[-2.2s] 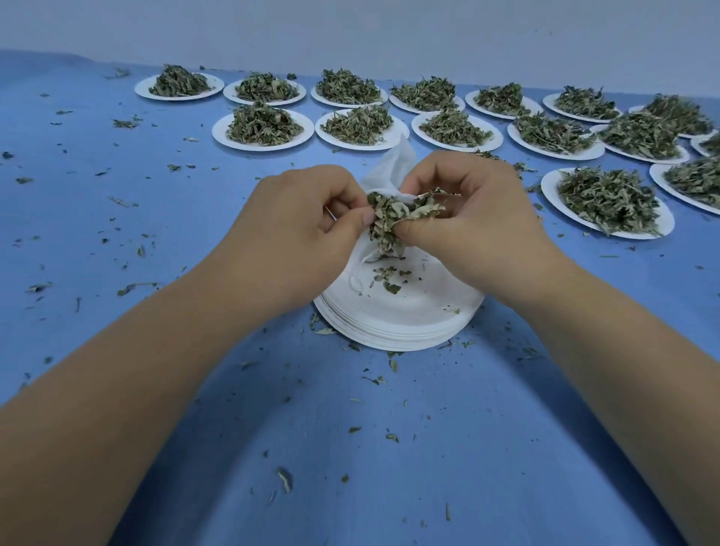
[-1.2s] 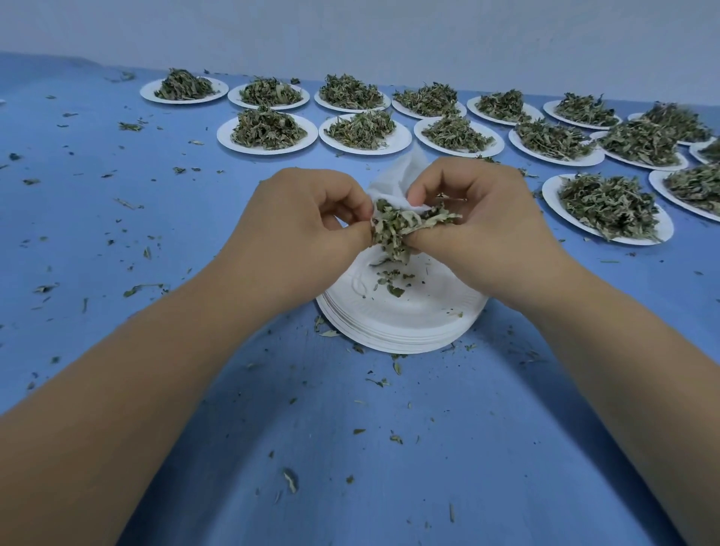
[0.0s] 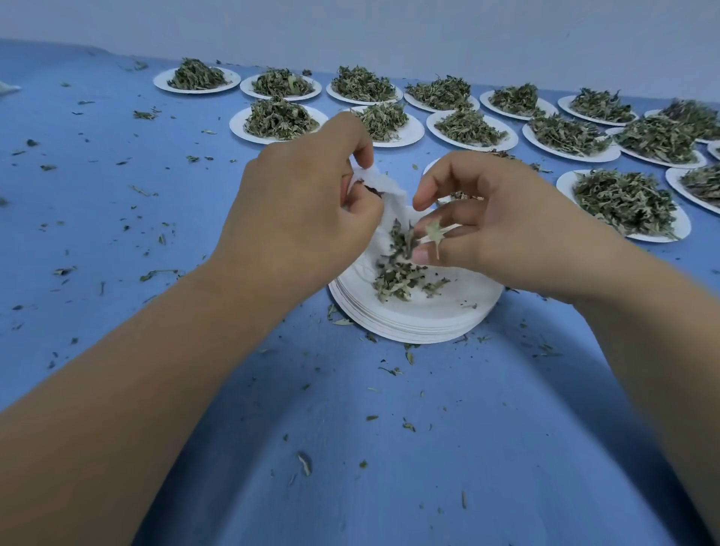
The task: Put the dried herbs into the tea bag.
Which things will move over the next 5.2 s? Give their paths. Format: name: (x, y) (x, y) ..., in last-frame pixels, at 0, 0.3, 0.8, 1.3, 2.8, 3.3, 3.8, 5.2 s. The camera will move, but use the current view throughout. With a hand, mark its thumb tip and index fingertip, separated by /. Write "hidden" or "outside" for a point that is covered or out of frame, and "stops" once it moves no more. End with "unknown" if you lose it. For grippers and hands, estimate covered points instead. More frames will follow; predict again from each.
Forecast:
white drawstring tea bag: (380, 191) (382, 205) (398, 204) (367, 200) (348, 196) (352, 186) (356, 182) (369, 208)
clump of dried herbs: (398, 274) (398, 274) (398, 274) (398, 274) (398, 274) (398, 274) (398, 274) (420, 307)
left hand: (353, 184)/(366, 163) (372, 198)/(377, 185) (396, 207)/(405, 178) (352, 237)/(394, 138) (341, 223)/(357, 173) (360, 216)/(362, 188) (364, 212)/(376, 183) (353, 229)/(367, 207)
right hand: (417, 260)/(417, 215) (450, 208)/(421, 190) (402, 204)/(412, 200) (404, 170)/(403, 158) (411, 199)/(397, 190) (424, 224)/(374, 233) (397, 236)/(382, 242) (385, 285)/(421, 307)

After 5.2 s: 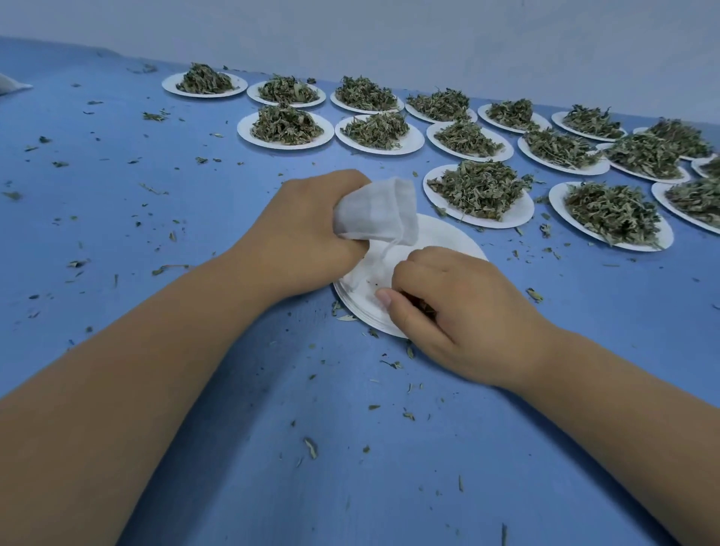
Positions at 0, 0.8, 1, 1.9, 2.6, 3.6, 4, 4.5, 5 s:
white drawstring tea bag: (374, 212) (370, 196) (371, 195) (357, 196) (353, 208) (368, 210) (359, 196) (366, 207) (352, 195)
clump of dried herbs: (421, 304) (434, 151) (407, 186) (411, 266) (425, 272) (400, 253) (394, 262) (402, 187) (431, 165)
left hand: (358, 231)/(371, 211) (350, 223)/(354, 211) (353, 220)/(353, 211) (332, 220)/(336, 203) (328, 228)/(344, 213) (369, 227)/(372, 209) (359, 217)/(357, 198) (357, 225)/(360, 205) (350, 214)/(350, 189)
right hand: (388, 283)/(420, 305) (404, 160)/(412, 174) (400, 119)/(393, 138) (412, 184)/(388, 154) (411, 259)/(406, 259) (386, 210)/(377, 199) (383, 242)/(399, 218) (402, 200)/(409, 188) (439, 171)/(443, 159)

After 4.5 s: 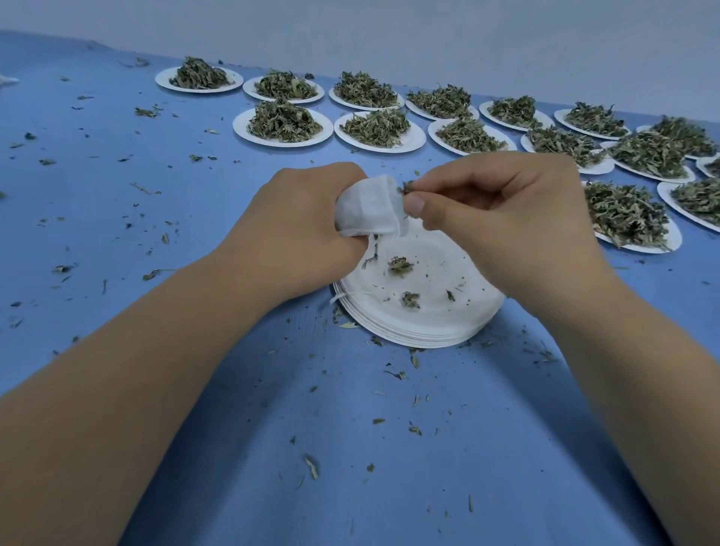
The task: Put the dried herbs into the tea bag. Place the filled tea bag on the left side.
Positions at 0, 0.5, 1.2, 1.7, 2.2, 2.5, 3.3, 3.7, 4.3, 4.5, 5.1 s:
white drawstring tea bag: (368, 208) (353, 195) (369, 207) (317, 147) (373, 223) (374, 239) (373, 229) (378, 227) (343, 187) (301, 142) (58, 106)
clump of dried herbs: (408, 188) (440, 165) (400, 269) (400, 269) (414, 306) (424, 322) (414, 234) hidden hidden hidden hidden
left hand: (359, 227)/(362, 206) (351, 215)/(352, 189) (373, 227)/(396, 221) (318, 169)/(325, 152) (367, 232)/(375, 218) (365, 249)/(377, 242) (372, 244)/(383, 221) (378, 243)/(368, 239) (340, 193)/(332, 199) (315, 155)/(313, 173) outside
right hand: (408, 202)/(416, 189) (447, 171)/(452, 158) (391, 210)/(383, 201) (422, 184)/(395, 184) (375, 318)/(379, 296) (428, 328)/(406, 316) (431, 227)/(412, 226) (401, 219)/(404, 217) (381, 212)/(337, 174) (366, 162)/(340, 108) outside/(1, 81)

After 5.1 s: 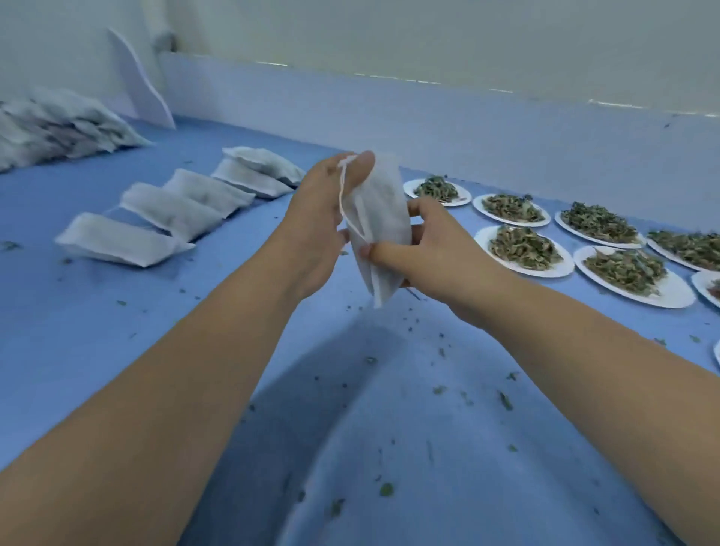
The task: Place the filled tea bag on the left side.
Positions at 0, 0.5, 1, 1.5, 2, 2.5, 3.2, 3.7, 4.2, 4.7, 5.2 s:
white drawstring tea bag: (378, 222) (234, 149) (190, 166) (201, 191) (201, 191) (201, 191) (201, 191) (201, 191) (201, 191) (201, 191) hidden
white paper plate: (436, 194) (436, 194) (436, 194) (436, 194) (436, 194) (436, 194) (432, 192) (433, 205) (428, 274) (511, 319) outside
heap of dried herbs: (436, 189) (436, 189) (436, 189) (436, 189) (436, 189) (436, 189) (432, 189) (433, 200) (426, 268) (506, 310) outside
left hand: (372, 158)/(374, 173) (192, 208)/(202, 202) (203, 200)/(209, 194) (282, 213)/(289, 206) (468, 238)/(469, 229) (429, 213)/(428, 204) (433, 217)/(432, 208) (394, 186)/(397, 181) (379, 235)/(387, 240) (435, 261)/(442, 265) (627, 341)/(629, 345)
right hand: (361, 250)/(384, 218) (221, 162)/(235, 155) (193, 180)/(202, 171) (300, 189)/(308, 181) (519, 230)/(523, 219) (479, 211)/(469, 205) (466, 200)/(459, 202) (464, 211)/(459, 215) (475, 294)/(481, 305) (598, 364)/(605, 383) outside

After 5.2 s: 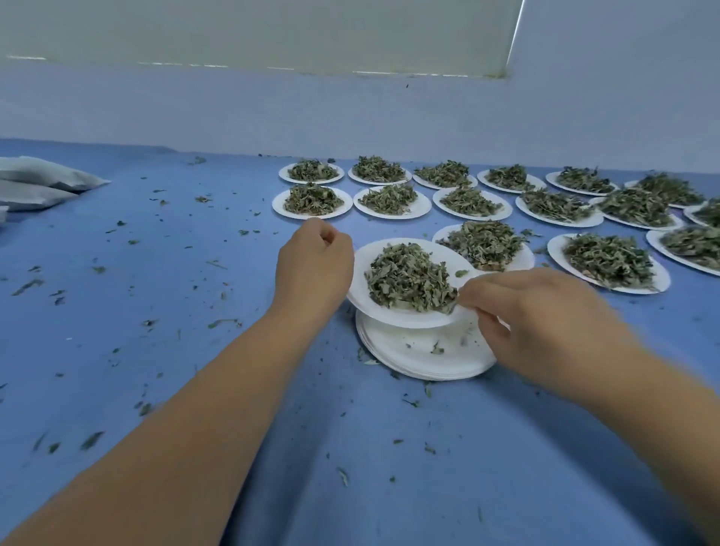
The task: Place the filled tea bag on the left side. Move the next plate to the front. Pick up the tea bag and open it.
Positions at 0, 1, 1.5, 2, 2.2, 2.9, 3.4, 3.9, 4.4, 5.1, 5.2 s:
white paper plate: (412, 283) (432, 323) stops
heap of dried herbs: (409, 277) (436, 316) stops
white drawstring tea bag: hidden outside outside outside outside (704, 315) outside outside outside (533, 218) (481, 231)
white drawstring tea bag: hidden outside hidden hidden hidden (695, 367) (630, 313) (634, 295) (706, 329) outside outside
left hand: (334, 240)/(342, 244) (435, 252)/(447, 241) (675, 365)/(690, 354) (656, 354)/(677, 352) (651, 349)/(669, 345) (670, 335)/(658, 248) (653, 313)/(630, 324) (664, 283)/(621, 313) (716, 326)/outside (501, 178)/(538, 181) (393, 154)/(444, 188)
right hand: (492, 312)/(469, 309) (545, 298)/(535, 301) outside outside outside (703, 295)/(700, 263) outside outside outside (606, 202)/(607, 179) (557, 194)/(557, 176)

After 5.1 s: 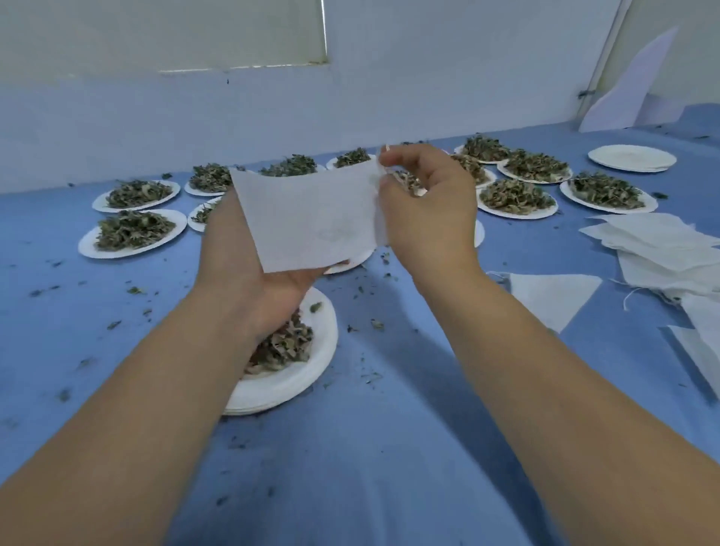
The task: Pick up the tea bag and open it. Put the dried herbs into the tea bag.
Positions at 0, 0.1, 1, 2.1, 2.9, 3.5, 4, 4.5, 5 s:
heap of dried herbs: (281, 341) (281, 341) (281, 341) (281, 341) (281, 341) (257, 327) (265, 295) (258, 297) (249, 295)
white drawstring tea bag: (312, 217) (278, 238) (100, 246) (100, 288) (109, 312) (179, 307) (198, 309) (205, 310) (221, 318)
left hand: (276, 181)/(308, 178) (152, 173)/(239, 198) (100, 259)/(113, 239) (159, 309)/(133, 241) (150, 315)/(143, 256) (179, 323)/(182, 281) (191, 328)/(189, 305) (196, 333)/(190, 304) (229, 326)/(217, 300)
right hand: (392, 183)/(382, 161) (346, 184)/(340, 166) (129, 245)/(121, 232) (133, 291)/(115, 292) (151, 329)/(143, 346) (220, 371)/(197, 314) (239, 310)/(220, 285) (236, 313)/(211, 294) (230, 306)/(221, 282)

